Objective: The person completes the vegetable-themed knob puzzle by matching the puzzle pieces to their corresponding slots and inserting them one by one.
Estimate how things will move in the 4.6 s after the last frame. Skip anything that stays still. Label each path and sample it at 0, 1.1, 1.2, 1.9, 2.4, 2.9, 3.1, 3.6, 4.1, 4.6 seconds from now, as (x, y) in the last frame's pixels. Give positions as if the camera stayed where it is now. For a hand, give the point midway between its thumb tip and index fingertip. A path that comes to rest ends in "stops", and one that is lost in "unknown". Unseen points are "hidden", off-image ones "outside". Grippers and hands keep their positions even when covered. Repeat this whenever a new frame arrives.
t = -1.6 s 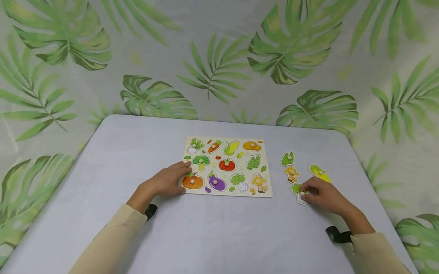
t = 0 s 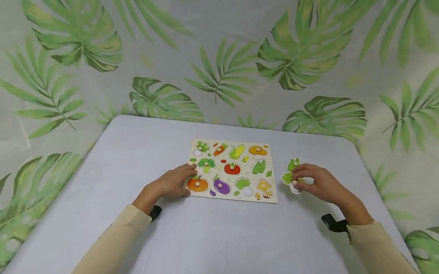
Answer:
green and white cabbage puzzle piece: (292, 183) (254, 188) (252, 187) (245, 187) stops
right hand: (294, 185) (257, 188) (255, 188) (247, 188) (246, 188) (247, 188) (247, 187) (260, 186) (302, 181) (328, 177)

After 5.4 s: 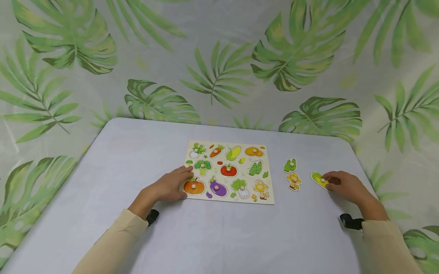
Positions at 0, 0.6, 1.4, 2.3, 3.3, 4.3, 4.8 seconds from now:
yellow corn puzzle piece: (321, 180) (319, 180) (318, 185) (319, 185) (307, 170) (264, 155) (241, 154)
right hand: (325, 182) (321, 181) (320, 183) (320, 184) (310, 170) (268, 153) (244, 151)

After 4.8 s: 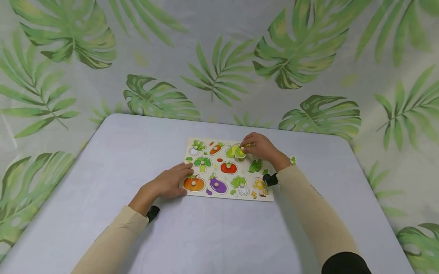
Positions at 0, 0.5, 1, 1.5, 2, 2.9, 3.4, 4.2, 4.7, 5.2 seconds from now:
right hand: (244, 148) (237, 148) (236, 149) (236, 149) (236, 149) (238, 148) (265, 141) (293, 161) stops

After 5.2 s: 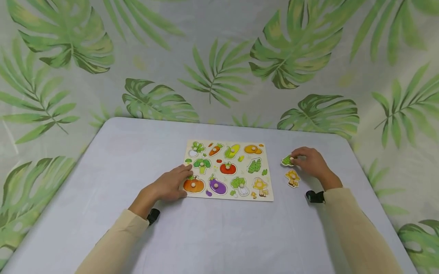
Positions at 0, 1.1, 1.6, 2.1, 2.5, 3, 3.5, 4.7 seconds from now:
green pea pod puzzle piece: (288, 161) (264, 160) (256, 164) stops
right hand: (293, 159) (268, 157) (259, 162) (257, 166) (257, 165) (257, 165) (257, 164) (297, 173)

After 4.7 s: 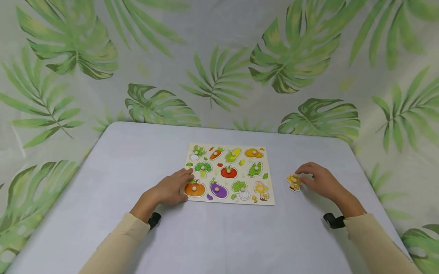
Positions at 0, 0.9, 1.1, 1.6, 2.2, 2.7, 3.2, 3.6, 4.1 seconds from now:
orange mushroom puzzle piece: (294, 183) (293, 184) (293, 184) (287, 181) (270, 182) (262, 189) stops
right hand: (298, 177) (295, 181) (295, 182) (291, 179) (273, 181) (264, 187) (262, 190) stops

